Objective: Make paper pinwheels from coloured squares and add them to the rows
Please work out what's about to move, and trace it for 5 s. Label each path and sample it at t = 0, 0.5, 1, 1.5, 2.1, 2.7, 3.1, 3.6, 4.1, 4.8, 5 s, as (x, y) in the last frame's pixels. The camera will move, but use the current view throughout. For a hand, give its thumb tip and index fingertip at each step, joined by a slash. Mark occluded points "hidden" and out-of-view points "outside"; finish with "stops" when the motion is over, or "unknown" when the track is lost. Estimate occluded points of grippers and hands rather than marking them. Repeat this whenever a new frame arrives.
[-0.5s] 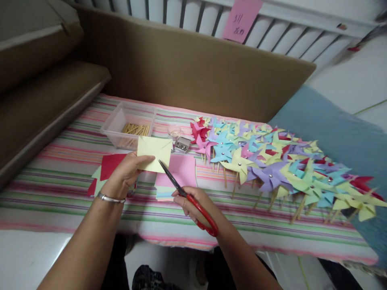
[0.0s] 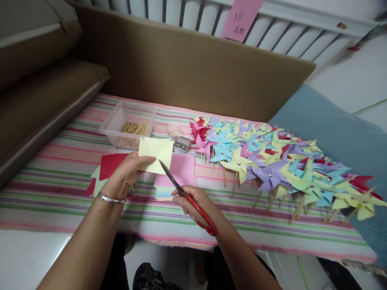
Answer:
pale yellow pinwheel paper: (155, 155) (154, 155) (147, 151) (176, 186) (185, 169) (151, 155) (151, 156) (153, 157) stops
red-handled scissors: (189, 198) (187, 198) (190, 202) (208, 180) (210, 175) (189, 198) (187, 198) stops
left hand: (159, 159)/(159, 152) (159, 159)/(160, 151) (152, 155)/(151, 148) (176, 188)/(180, 185) (189, 172)/(188, 165) (155, 157)/(155, 151) (154, 158)/(155, 152) (157, 159)/(157, 154) stops
right hand: (172, 198)/(173, 198) (171, 197)/(173, 199) (183, 208)/(177, 202) (194, 183)/(195, 169) (197, 173)/(201, 164) (174, 197)/(172, 192) (171, 200)/(171, 197) (171, 199)/(173, 197) stops

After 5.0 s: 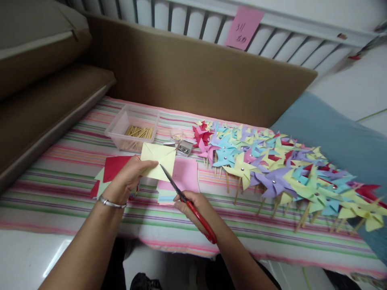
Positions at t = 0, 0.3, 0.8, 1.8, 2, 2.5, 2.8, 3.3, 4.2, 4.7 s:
pale yellow pinwheel paper: (158, 161) (157, 160) (152, 158) (188, 179) (191, 173) (181, 169) (180, 169) (179, 167) (157, 157) (159, 158)
red-handled scissors: (189, 204) (188, 204) (189, 207) (223, 179) (225, 177) (212, 179) (210, 180) (203, 182) (190, 203) (190, 203)
left hand: (161, 163)/(161, 158) (161, 162)/(161, 157) (155, 160)/(156, 155) (185, 175)/(186, 175) (189, 172)/(190, 169) (185, 172)/(183, 163) (184, 172)/(182, 165) (180, 168)/(179, 163) (160, 159)/(159, 154) (161, 161)/(162, 154)
right hand: (173, 204)/(174, 205) (172, 205)/(174, 205) (178, 210)/(176, 207) (208, 178)/(211, 169) (211, 174)/(215, 167) (200, 176)/(202, 168) (195, 180)/(199, 169) (189, 186)/(191, 174) (175, 200)/(178, 205) (175, 201)/(178, 205)

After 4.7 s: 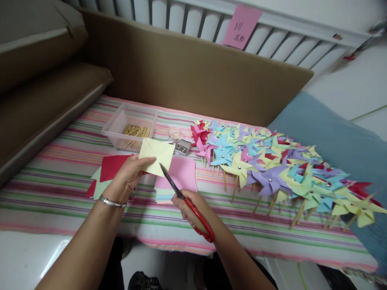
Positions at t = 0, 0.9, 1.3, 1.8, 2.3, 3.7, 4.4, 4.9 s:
pale yellow pinwheel paper: (156, 157) (156, 156) (153, 152) (149, 148) (173, 157) (166, 158) (167, 158) (176, 161)
red-handled scissors: (187, 201) (188, 202) (196, 207) (181, 187) stops
left hand: (159, 159)/(159, 153) (160, 159)/(158, 155) (154, 156)/(153, 151) (151, 154)/(149, 146) (176, 165)/(174, 154) (171, 159)/(167, 151) (171, 160)/(168, 153) (179, 165)/(177, 159)
right hand: (172, 199)/(175, 204) (173, 201)/(176, 206) (194, 207)/(186, 194) (184, 194)/(180, 180) (187, 163)/(187, 160) (184, 168)/(180, 161) (173, 173)/(170, 175) (180, 167)/(178, 169)

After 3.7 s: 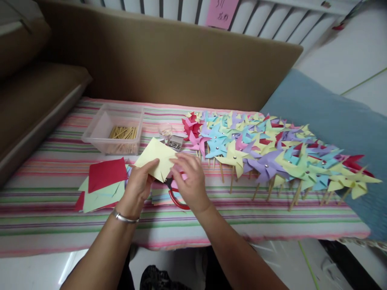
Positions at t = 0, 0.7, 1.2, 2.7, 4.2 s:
pale yellow pinwheel paper: (156, 159) (157, 158) (167, 161) (172, 172) (165, 167)
left hand: (161, 160)/(157, 151) (161, 160)/(158, 152) (170, 164)/(168, 158) (175, 175)/(174, 167) (167, 171)/(167, 167)
right hand: (176, 167)/(171, 160) (165, 174)/(162, 176) (171, 167)/(170, 169) (175, 174)/(176, 153) (171, 171)/(168, 173)

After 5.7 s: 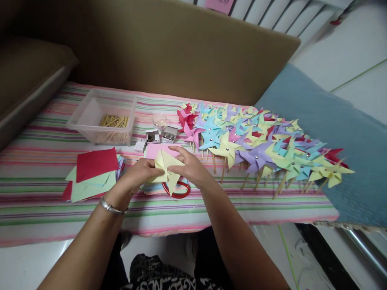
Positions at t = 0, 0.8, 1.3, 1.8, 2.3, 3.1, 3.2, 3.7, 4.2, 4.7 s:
pale yellow pinwheel paper: (166, 169) (172, 162) (171, 160) (151, 154) (152, 156) (159, 161) (159, 161) (160, 162) (161, 163) (172, 170)
left hand: (165, 172)/(167, 173) (168, 160)/(167, 158) (172, 160)/(171, 158) (152, 154)/(148, 154) (155, 157)/(152, 157) (163, 162)/(163, 159) (163, 162)/(164, 159) (166, 163)/(165, 160) (166, 166)/(165, 161) (175, 175)/(175, 171)
right hand: (169, 169)/(168, 148) (174, 159)/(176, 145) (172, 158)/(175, 145) (175, 161)/(166, 150) (165, 165)/(161, 166) (164, 164)/(164, 165) (165, 164)/(165, 165) (166, 163)/(167, 165) (169, 162)/(170, 149) (177, 171)/(167, 158)

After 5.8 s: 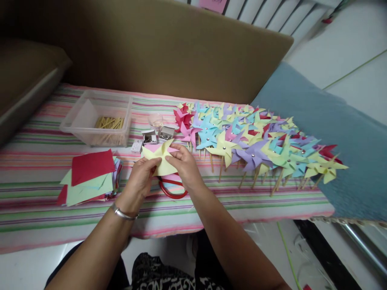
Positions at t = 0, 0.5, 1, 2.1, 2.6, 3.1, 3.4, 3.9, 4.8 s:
pale yellow pinwheel paper: (161, 159) (144, 154) (153, 159) (157, 163) (160, 159) (161, 161) (118, 140) (40, 143) (19, 148)
left hand: (164, 158)/(160, 159) (147, 153)/(144, 153) (157, 160)/(155, 159) (163, 162)/(162, 159) (162, 160)/(161, 160) (166, 164)/(165, 160) (124, 143)/(120, 140) (50, 144)/(40, 145) (25, 152)/(17, 149)
right hand: (166, 156)/(169, 146) (165, 164)/(157, 161) (161, 163)/(160, 164) (164, 161)/(163, 163) (169, 155)/(170, 152) (163, 164)/(165, 165) (168, 158)/(168, 157) (153, 147)/(151, 149) (146, 141)/(151, 137)

